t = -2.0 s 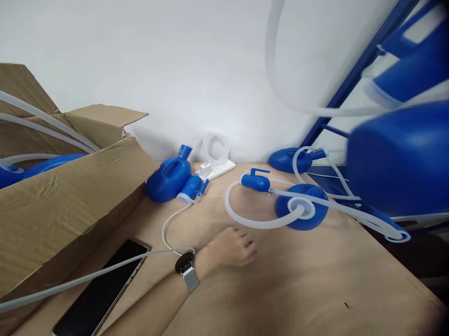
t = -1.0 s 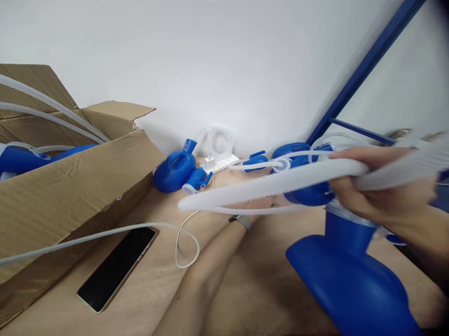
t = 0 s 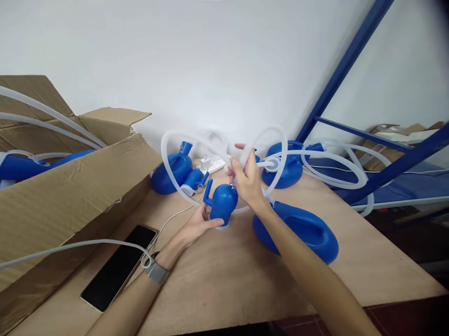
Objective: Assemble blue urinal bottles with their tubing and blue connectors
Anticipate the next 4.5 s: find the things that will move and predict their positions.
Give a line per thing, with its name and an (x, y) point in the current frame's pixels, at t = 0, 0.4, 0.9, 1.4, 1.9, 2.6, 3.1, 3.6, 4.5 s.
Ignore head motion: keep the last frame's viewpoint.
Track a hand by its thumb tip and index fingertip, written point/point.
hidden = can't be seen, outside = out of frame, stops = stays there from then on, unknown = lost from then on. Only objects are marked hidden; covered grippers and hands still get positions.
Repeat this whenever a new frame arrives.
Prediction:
blue connector with handle: (222, 202) (210, 198) (229, 210) (232, 209) (233, 209) (237, 204) (235, 210) (235, 205) (235, 213)
white corrugated tube: (210, 147) (209, 159) (215, 168) (213, 164) (212, 166) (216, 162) (215, 162) (214, 165) (210, 169)
translucent round cap: (220, 226) (191, 211) (217, 228) (221, 224) (215, 222) (211, 220) (213, 223) stops
white plastic ring: hidden hidden hidden hidden (219, 222) (221, 212) (218, 221) (197, 209) hidden
left hand: (224, 220)/(221, 201) (208, 211)/(193, 193) (214, 214)/(211, 207) (213, 210)/(210, 212) (226, 229)/(211, 203) (216, 221)/(214, 211) (224, 230)/(216, 235) (205, 210)/(199, 220) (246, 209)/(235, 210)
right hand: (233, 155)/(233, 144) (235, 200)/(243, 176) (219, 218)/(221, 203) (232, 204)/(231, 199) (231, 204)/(232, 204) (234, 203)/(236, 198) (235, 205)/(236, 205) (238, 202)/(239, 192) unknown

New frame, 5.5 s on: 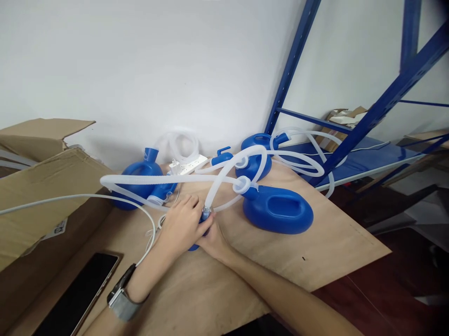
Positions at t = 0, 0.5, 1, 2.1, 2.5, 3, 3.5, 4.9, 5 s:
blue urinal bottle: (278, 209) (278, 209) (278, 209) (278, 209) (278, 209) (278, 209) (272, 216) (274, 225) (274, 226)
blue connector with handle: (200, 228) (198, 249) (200, 245) (205, 227) (206, 215) (190, 195) (211, 198) (214, 213) (216, 222)
white corrugated tube: (172, 178) (174, 169) (171, 176) (164, 183) (172, 173) (174, 166) (168, 173) (153, 190) (152, 195)
left hand: (215, 211)/(203, 214) (213, 222)/(200, 232) (211, 213)/(193, 220) (213, 207)/(216, 211) (220, 208)/(213, 184) (199, 204)/(185, 175) (213, 206)/(207, 185) (213, 225)/(220, 197) (215, 236)/(224, 204)
right hand: (187, 233)/(194, 210) (190, 251)/(184, 241) (188, 242)/(192, 220) (190, 223)/(199, 205) (200, 217)/(207, 197) (246, 197)/(245, 190) (245, 192)/(261, 194) (241, 198)/(231, 193) (242, 200)/(232, 192)

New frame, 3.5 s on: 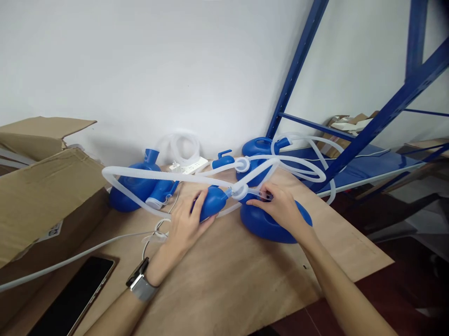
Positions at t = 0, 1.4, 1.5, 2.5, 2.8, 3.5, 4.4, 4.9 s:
blue urinal bottle: (274, 222) (277, 232) (277, 233) (277, 238) (276, 237) (272, 233) (269, 231) (268, 223)
blue connector with handle: (213, 203) (215, 218) (217, 227) (214, 236) stops
white corrugated tube: (168, 175) (153, 192) (152, 197) (133, 224) (100, 158) (146, 202) (155, 220) (169, 219)
left hand: (213, 210)/(209, 188) (213, 230)/(221, 201) (215, 241)/(225, 208) (244, 212)/(239, 208) (219, 176)/(215, 186) (230, 189)/(225, 202) (234, 198)/(219, 203) unknown
right hand: (247, 197)/(263, 200) (242, 203)/(233, 198) (243, 205)/(233, 196) (243, 226)/(227, 194) (242, 227)/(232, 202) (235, 219)/(220, 189) (234, 224)/(225, 202) (234, 206)/(230, 186)

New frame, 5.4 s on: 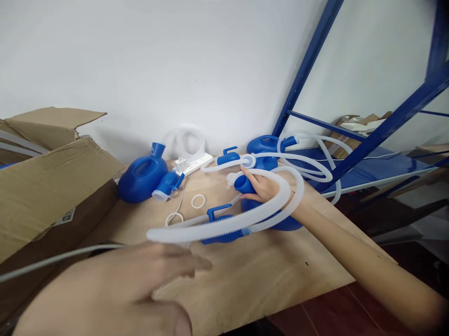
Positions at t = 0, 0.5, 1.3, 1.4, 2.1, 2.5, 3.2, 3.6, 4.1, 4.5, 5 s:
blue connector with handle: (220, 231) (220, 231) (194, 206) (193, 209) (191, 224) (192, 224) (200, 230) (211, 238) (208, 244) (203, 238) (208, 243)
white corrugated tube: (196, 232) (180, 174) (202, 205) (200, 217) (199, 214) (200, 215) (164, 228) (162, 259) (155, 256) (161, 273) (171, 287)
left hand: (185, 312)/(205, 265) (168, 166)/(169, 188) (184, 192)/(185, 198) (187, 206)/(186, 196) (192, 212)/(184, 208) (192, 216)/(182, 211) (200, 235)/(184, 214) (209, 237)/(194, 237) (207, 228)/(199, 241) (203, 241)/(193, 226) (201, 253)/(204, 231)
right hand: (242, 192)/(240, 169) (260, 260)/(241, 219) (224, 208)/(219, 208) (221, 210)/(217, 208) (221, 218)/(222, 231) (228, 214)/(233, 231) (251, 210)/(243, 212) (277, 208)/(269, 238) (279, 210)/(272, 238) (281, 200)/(281, 216) (277, 222)/(272, 241)

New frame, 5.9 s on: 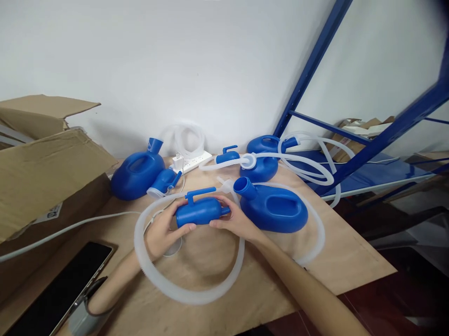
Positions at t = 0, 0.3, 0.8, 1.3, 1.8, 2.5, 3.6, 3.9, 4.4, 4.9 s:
blue connector with handle: (200, 212) (211, 200) (213, 203) (208, 217) (211, 222) (213, 219) (212, 220) (211, 223) (210, 226) (205, 238)
translucent round cap: (173, 246) (173, 246) (173, 246) (173, 246) (173, 246) (173, 246) (182, 216) (190, 227) (191, 229) (187, 245)
white plastic ring: (163, 220) (162, 220) (166, 217) (187, 216) (189, 226) (193, 222) (192, 222) (193, 226) hidden hidden
left hand: (193, 223)/(189, 201) (168, 223)/(174, 206) (171, 218)/(174, 208) (186, 221)/(188, 206) (193, 242)/(191, 215) (193, 239)/(191, 206) (182, 220)/(163, 235) (193, 240)/(186, 215) (196, 242)/(193, 214) (189, 213)/(192, 219)
right hand: (208, 224)/(208, 195) (220, 204)/(221, 190) (226, 203)/(224, 192) (217, 222)/(214, 202) (214, 221)/(210, 207) (216, 214)/(212, 204) (216, 215)/(211, 204) (216, 217)/(210, 207) (213, 222)/(206, 210) (209, 234)/(201, 220)

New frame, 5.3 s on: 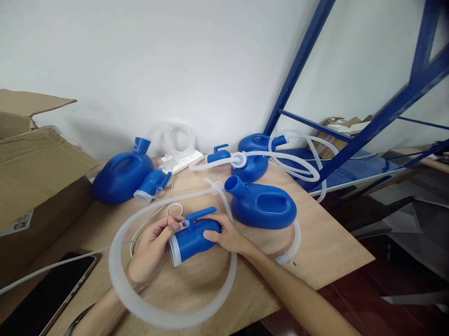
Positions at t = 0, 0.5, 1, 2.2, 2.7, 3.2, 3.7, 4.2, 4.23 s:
blue connector with handle: (196, 239) (195, 243) (195, 251) (197, 252) (198, 254) (198, 238) (174, 207) (169, 210) (167, 208)
white corrugated tube: (149, 315) (149, 315) (149, 315) (149, 315) (149, 315) (149, 315) (149, 315) (134, 325) (130, 330)
translucent round cap: (175, 250) (174, 258) (181, 266) (184, 267) (186, 270) (182, 248) (148, 215) (143, 212) (141, 211)
left hand: (182, 219)/(174, 233) (185, 223)/(173, 237) (190, 231)/(178, 246) (191, 233)/(181, 250) (194, 231)/(183, 251) (189, 237)/(189, 221) (165, 207)/(157, 198) (157, 206)/(152, 201) (156, 205)/(150, 201)
right hand: (200, 234)/(192, 221) (199, 239)/(190, 226) (197, 244)/(193, 236) (193, 241)/(195, 240) (196, 244)/(194, 247) (194, 233)/(191, 229) (208, 213)/(208, 196) (214, 208)/(213, 191) (215, 209)/(214, 191)

